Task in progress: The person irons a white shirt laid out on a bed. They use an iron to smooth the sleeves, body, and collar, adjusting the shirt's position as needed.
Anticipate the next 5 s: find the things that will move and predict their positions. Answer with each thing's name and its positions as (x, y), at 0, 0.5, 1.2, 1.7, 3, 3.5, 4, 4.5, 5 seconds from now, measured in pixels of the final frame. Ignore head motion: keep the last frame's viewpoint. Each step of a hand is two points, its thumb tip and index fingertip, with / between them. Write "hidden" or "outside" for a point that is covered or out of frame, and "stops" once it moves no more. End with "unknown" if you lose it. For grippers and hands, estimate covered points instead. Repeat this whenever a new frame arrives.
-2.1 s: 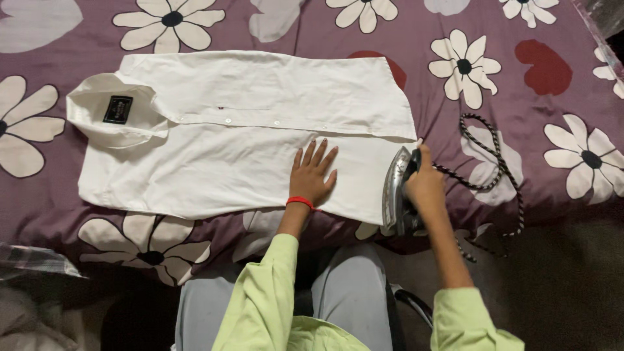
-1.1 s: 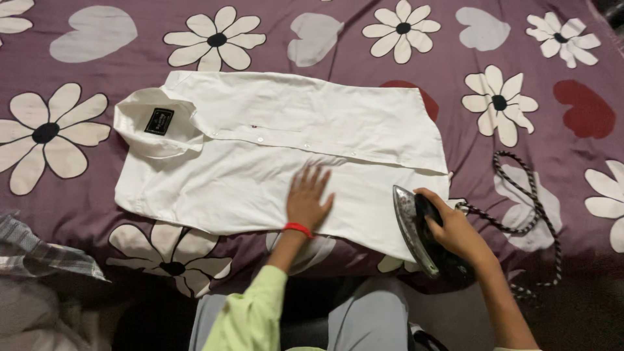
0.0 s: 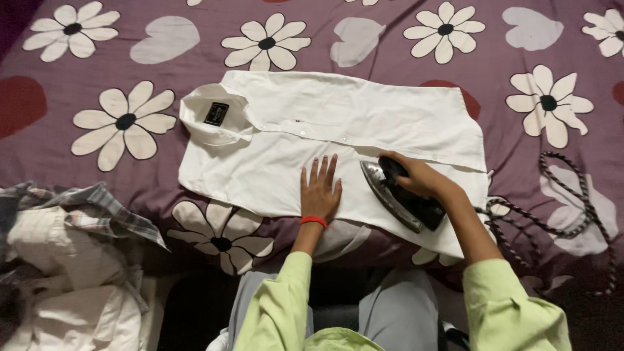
black and silver corded iron: (401, 194) (379, 192) (394, 204) (389, 197) (344, 197) (344, 188) (337, 173) (345, 192) (342, 204)
left hand: (340, 182)/(334, 155) (345, 182)/(336, 155) (330, 182)/(329, 156) (328, 191)/(319, 164) (314, 186)/(299, 163) (311, 191)/(300, 169) (313, 190)/(301, 168) (310, 189)/(296, 162) (251, 195)/(242, 171)
right hand: (399, 181)/(379, 154) (377, 177)/(363, 150) (394, 184)/(383, 157) (385, 180)/(375, 155) (337, 184)/(319, 159) (344, 165)/(335, 143) (334, 155)/(320, 133) (340, 176)/(323, 152) (336, 190)/(315, 166)

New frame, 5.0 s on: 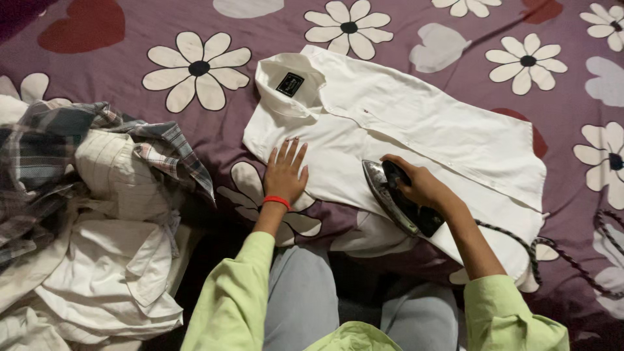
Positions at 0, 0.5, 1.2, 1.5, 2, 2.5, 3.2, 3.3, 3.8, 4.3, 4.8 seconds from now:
black and silver corded iron: (401, 199) (377, 173) (436, 212) (389, 200) (346, 188) (388, 179) (394, 178) (392, 172) (385, 185) (354, 179) (359, 173)
left hand: (306, 167)/(305, 141) (308, 167)/(300, 133) (302, 168)/(294, 134) (304, 171)/(297, 137) (292, 170)/(294, 139) (293, 169)/(289, 140) (291, 171)/(286, 142) (292, 172)/(286, 143) (292, 172)/(288, 143) (293, 175)/(289, 145) (295, 177)/(302, 151)
right hand: (398, 185)/(383, 155) (369, 162)/(351, 138) (429, 198)/(416, 172) (383, 190)/(365, 168) (342, 180)/(319, 158) (383, 160)/(373, 134) (394, 157)/(389, 131) (393, 151)/(387, 126) (379, 174)/(363, 148) (347, 166)/(329, 143) (353, 155)/(340, 130)

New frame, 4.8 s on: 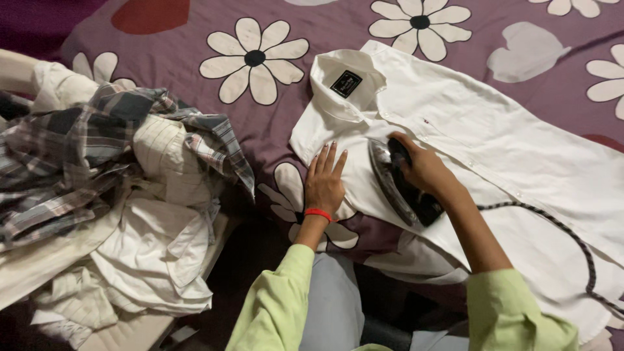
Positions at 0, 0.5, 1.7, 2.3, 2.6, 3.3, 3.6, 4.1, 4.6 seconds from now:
black and silver corded iron: (404, 183) (403, 172) (360, 190) (353, 183) (339, 167) (346, 146) (372, 167) (470, 233) (590, 330)
left hand: (334, 176)/(345, 149) (334, 178)/(346, 151) (317, 168)/(308, 144) (321, 172)/(315, 147) (328, 171)/(320, 146) (327, 175)/(315, 145) (330, 175)/(326, 152) stops
right hand: (399, 162)/(390, 133) (408, 153)/(401, 123) (350, 180)/(328, 154) (340, 165)/(326, 139) (330, 147)/(318, 121) (342, 124)/(332, 97) (374, 143)/(367, 117) (487, 216)/(495, 183) (622, 326)/outside

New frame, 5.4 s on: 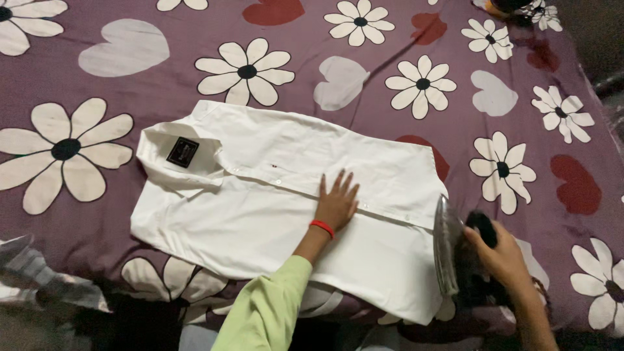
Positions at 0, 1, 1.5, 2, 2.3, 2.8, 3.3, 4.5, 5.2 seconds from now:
black and silver corded iron: (464, 252) (444, 207) (470, 283) (434, 269) (444, 260) (431, 260) (438, 264) (433, 276) (383, 252)
left hand: (356, 203)/(357, 186) (411, 247)/(416, 227) (414, 222)/(413, 216) (413, 208)/(411, 202) (411, 210)/(409, 196) (406, 210)/(406, 192) (405, 211)/(401, 189) (367, 214)/(368, 210) (367, 208)/(366, 205)
right hand: (472, 236)/(482, 230) (439, 192)/(447, 193) (475, 260)/(484, 265) (434, 239)/(444, 240) (445, 236)/(456, 242) (437, 238)/(446, 244) (444, 236)/(452, 243) (438, 248)/(447, 253) (382, 220)/(392, 224)

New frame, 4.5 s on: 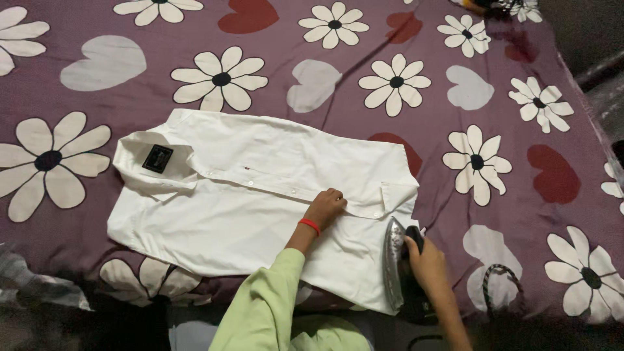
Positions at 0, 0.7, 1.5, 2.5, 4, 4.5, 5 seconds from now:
black and silver corded iron: (404, 265) (355, 243) (361, 241) (338, 255) (320, 224) (322, 225) (299, 236)
left hand: (342, 209)/(343, 205) (341, 203)/(340, 200) (340, 202)/(339, 199) (295, 193)/(295, 192) (286, 188)/(285, 186) (280, 189)/(281, 188) (245, 177)/(243, 176)
right hand: (407, 237)/(417, 242) (352, 213)/(363, 217) (361, 211)/(375, 220) (337, 228)/(347, 233) (320, 193)/(332, 203) (321, 194)/(334, 205) (293, 214)/(304, 217)

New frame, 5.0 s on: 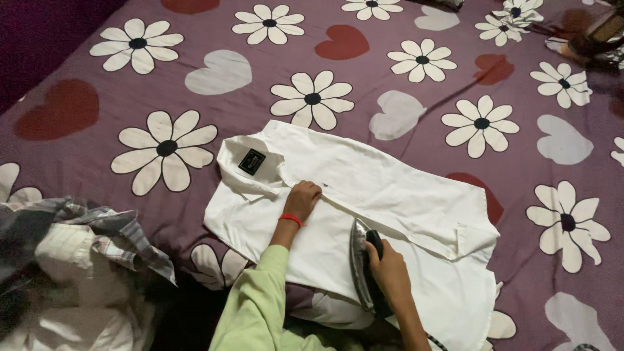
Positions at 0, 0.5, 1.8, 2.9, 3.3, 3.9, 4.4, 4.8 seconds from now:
black and silver corded iron: (369, 267) (344, 242) (351, 250) (314, 222) (314, 226) (330, 242) (446, 310) outside
white collared shirt: (347, 220) (344, 223) (344, 219) (346, 219) (345, 221) (348, 221) (335, 212) (338, 215)
left hand: (319, 195)/(318, 194) (319, 198)/(316, 196) (307, 194)/(307, 190) (296, 188)/(294, 186) (296, 190)/(293, 187) (298, 190)/(295, 187) (338, 201)/(326, 181) (446, 254)/(435, 223)
right hand: (367, 243)/(375, 248) (341, 212)/(352, 220) (350, 220)/(362, 226) (308, 195)/(321, 200) (313, 197)/(327, 202) (331, 217)/(347, 219) (461, 290)/(477, 300) (505, 337)/(520, 349)

